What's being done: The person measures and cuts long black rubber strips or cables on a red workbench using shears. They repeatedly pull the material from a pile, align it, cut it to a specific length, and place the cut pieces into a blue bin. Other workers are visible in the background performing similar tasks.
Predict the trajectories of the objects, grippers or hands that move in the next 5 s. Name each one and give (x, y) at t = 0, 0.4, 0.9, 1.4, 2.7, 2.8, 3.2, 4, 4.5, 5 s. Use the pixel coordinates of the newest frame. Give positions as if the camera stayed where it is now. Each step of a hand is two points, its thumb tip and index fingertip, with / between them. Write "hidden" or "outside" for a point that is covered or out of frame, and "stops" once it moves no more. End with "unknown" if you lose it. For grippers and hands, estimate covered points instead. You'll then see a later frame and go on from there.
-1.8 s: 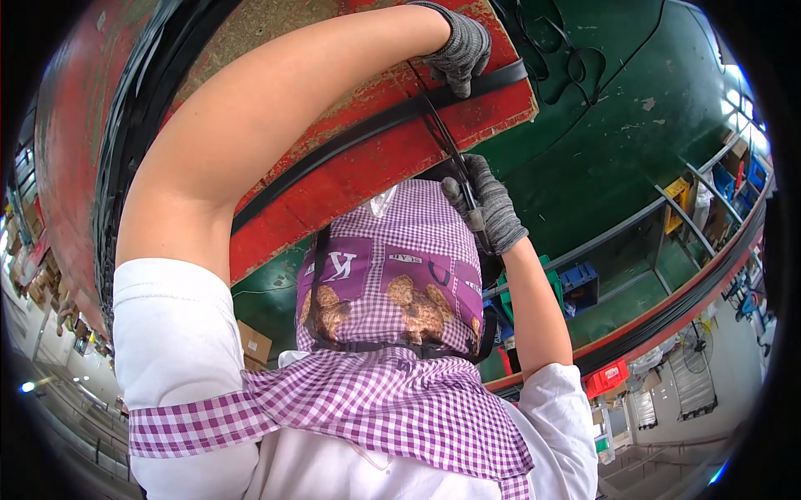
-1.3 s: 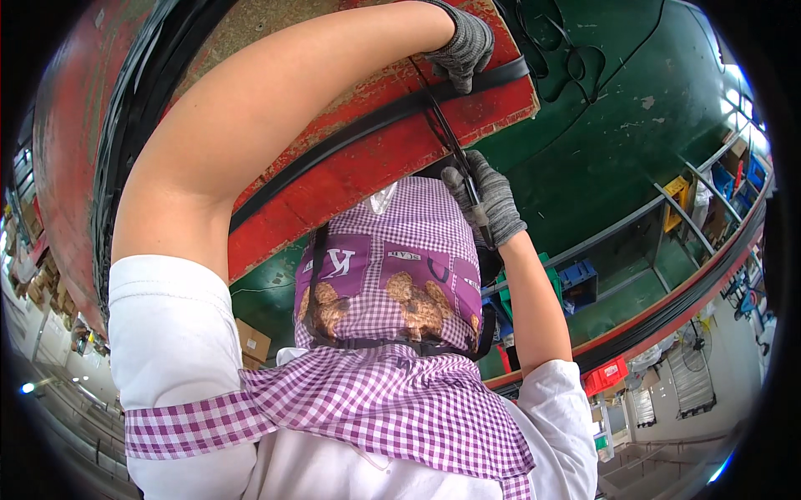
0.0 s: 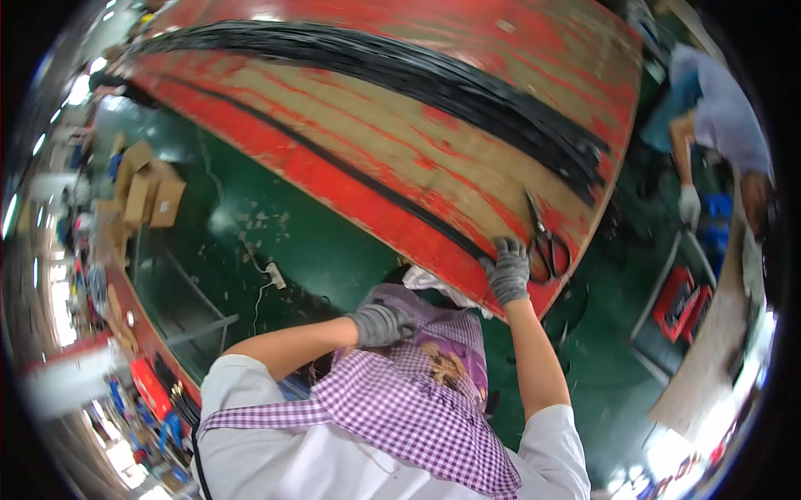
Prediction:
long black rubber strip: (335, 162) (260, 126) outside (359, 32) hidden hidden hidden hidden hidden hidden
long black rubber strip: hidden hidden hidden hidden hidden hidden hidden (237, 293) (243, 240) (176, 210)
left hand: (410, 337)/(412, 328) (398, 344)/(399, 336) (412, 300)/(411, 295) (401, 300)/(405, 295) (388, 306)/(390, 303) (392, 306)/(396, 302) (404, 316)/(407, 312) (105, 233)/(108, 222) (217, 231)/(238, 224) (132, 194)/(132, 188)
right hand: (489, 261)/(501, 237) (485, 249)/(487, 253) unknown

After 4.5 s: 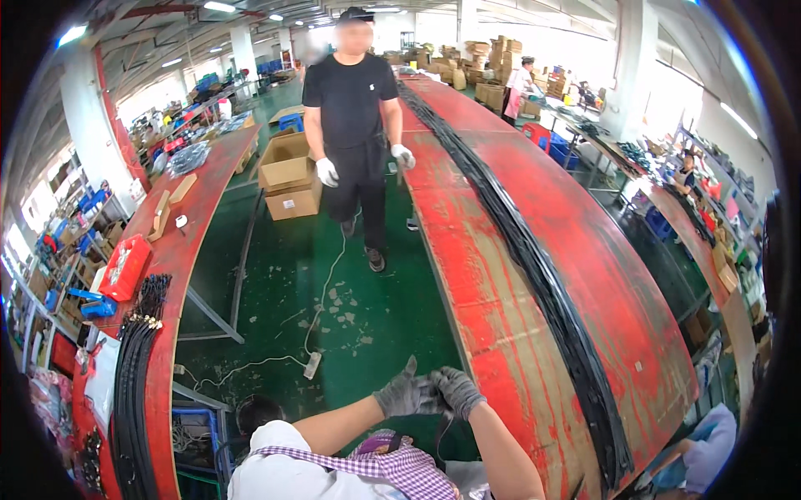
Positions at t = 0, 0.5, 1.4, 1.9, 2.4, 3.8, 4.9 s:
long black rubber strip: (433, 392) (402, 310) (422, 316) (482, 466) outside (528, 489) (513, 391)
left hand: (416, 363)/(438, 378) (357, 228)/(368, 228) (439, 353)/(446, 363) (474, 358)/(482, 363) (484, 361)/(494, 354) (529, 441)/(530, 445) (507, 349)/(514, 352)
right hand: (431, 373)/(429, 373) (435, 402)/(429, 408) (440, 400)/(439, 397) outside outside outside outside

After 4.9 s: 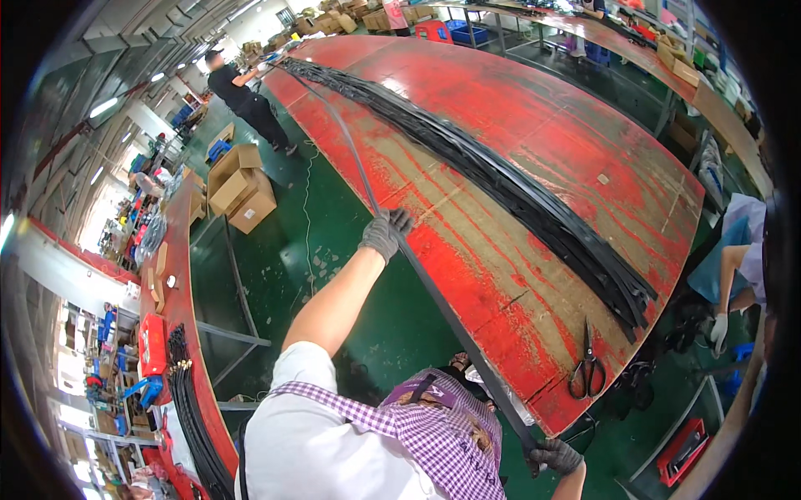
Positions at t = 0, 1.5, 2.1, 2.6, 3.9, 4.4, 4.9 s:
black shears: (588, 364) (588, 364) (588, 364) (588, 364) (528, 453) (517, 417) (515, 416)
long black rubber strip: (407, 250) (443, 239) (451, 248) (488, 297) (532, 372) (518, 360) (518, 362)
left hand: (398, 216)/(407, 216) (514, 305)/(517, 309) (492, 311)/(495, 314) (525, 349)/(521, 344) (559, 397)/(566, 394) (557, 405)/(565, 404) (554, 404)/(563, 404)
right hand: (532, 449)/(528, 452) (568, 442)/(563, 448) (571, 428)/(569, 434) (574, 413)/(575, 415) (509, 454)/(515, 451) (504, 413)/(510, 420) (501, 415)/(509, 417)

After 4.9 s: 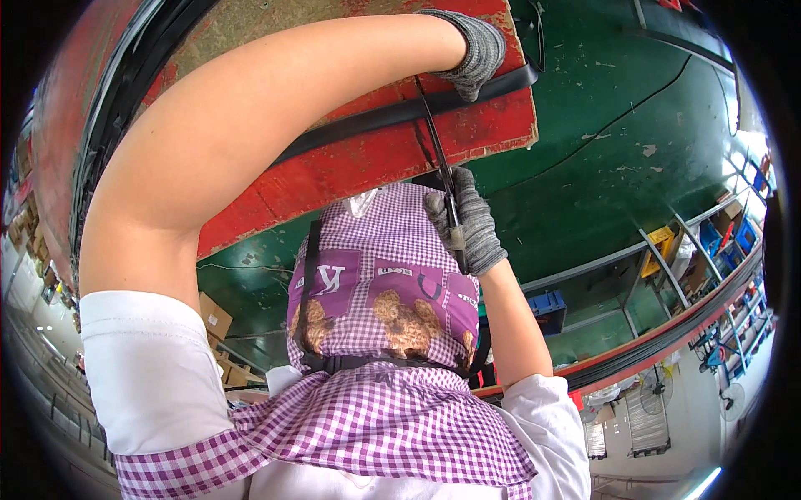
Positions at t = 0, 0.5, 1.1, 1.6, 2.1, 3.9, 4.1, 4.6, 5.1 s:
black shears: (446, 177) (443, 174) (444, 173) (446, 170) (561, 225) outside stops
long black rubber strip: (350, 126) (352, 126) (356, 125) (362, 121) (118, 270) (66, 82) (103, 53) hidden hidden
long black rubber strip: hidden hidden hidden (509, 81) (513, 80) (325, 252) (329, 250) (298, 283) (180, 373)
left hand: (462, 98)/(473, 76) (463, 99)/(475, 75) (467, 100)/(480, 72) (464, 96)/(476, 72) (487, 97)/(485, 88) (309, 304)/(313, 295) (310, 305)/(313, 296) (303, 320)/(310, 302) (192, 391)/(192, 369)
right hand: (430, 200)/(444, 179) (418, 198)/(448, 174) (420, 201)/(447, 173) (427, 185)/(437, 178) (523, 235)/(546, 213) unknown

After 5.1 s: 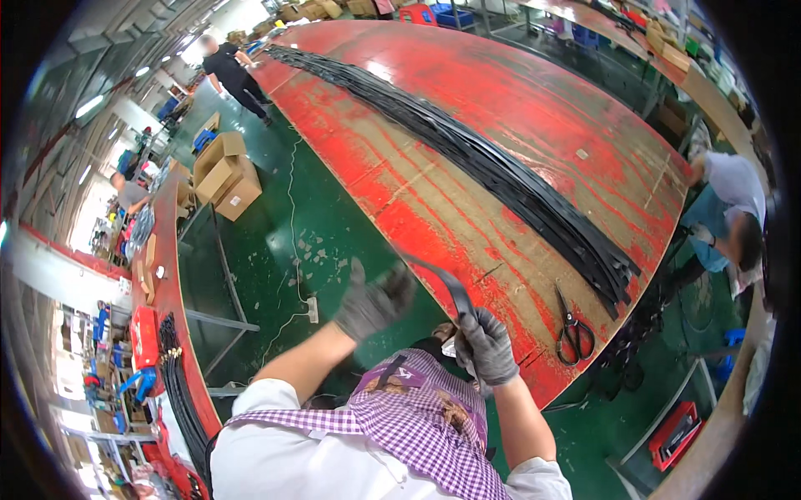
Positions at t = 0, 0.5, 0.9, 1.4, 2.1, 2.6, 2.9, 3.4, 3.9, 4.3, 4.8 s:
long black rubber strip: (451, 285) (366, 301) (310, 292) (294, 239) (287, 220) (323, 250) (319, 205) (387, 320) (459, 349) (463, 378) (471, 336)
left hand: (374, 263)/(400, 270) (331, 241)/(339, 240) (203, 174)/(204, 170) (227, 184)/(230, 180) (225, 160)/(226, 159) (243, 165)/(248, 164) (336, 230)/(346, 231) (346, 242)/(360, 244) (393, 231)/(406, 219) (407, 245)/(426, 250) (347, 146)/(361, 141)
right hand: (467, 322)/(457, 329) (399, 352)/(405, 351) (498, 449)/(503, 456) (379, 304)/(385, 324) (366, 305)/(374, 320) (368, 321)/(375, 323) (349, 308)/(358, 308) (417, 378)/(422, 371) (485, 448)/(489, 436) (487, 442)/(485, 433) (518, 444)/(520, 437)

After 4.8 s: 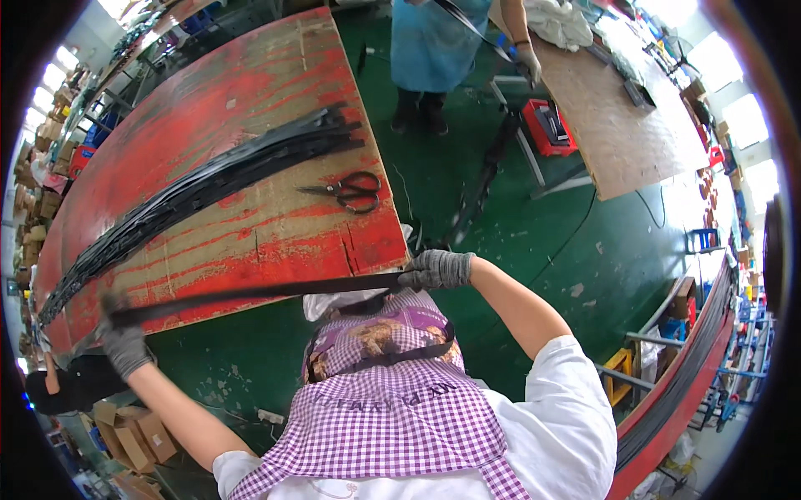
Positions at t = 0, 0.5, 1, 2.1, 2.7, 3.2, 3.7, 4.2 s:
long black rubber strip: (269, 292) (268, 276) (274, 207) (283, 348) (206, 332) (290, 355) (390, 361) (457, 336)
left hand: (102, 308)/(104, 294) (92, 291)/(87, 275) (68, 291)/(68, 275) (219, 349)/(220, 346) (275, 323)/(280, 315) (160, 379)/(159, 373) (219, 369)/(221, 368) (487, 377)/(493, 369)
right hand: (411, 290)/(409, 284) (451, 263)/(448, 258) (526, 194)/(520, 198) (430, 211)/(430, 205) (329, 347)/(311, 335) (500, 284)/(514, 289) (646, 334)/(656, 338) (473, 336)/(461, 339)

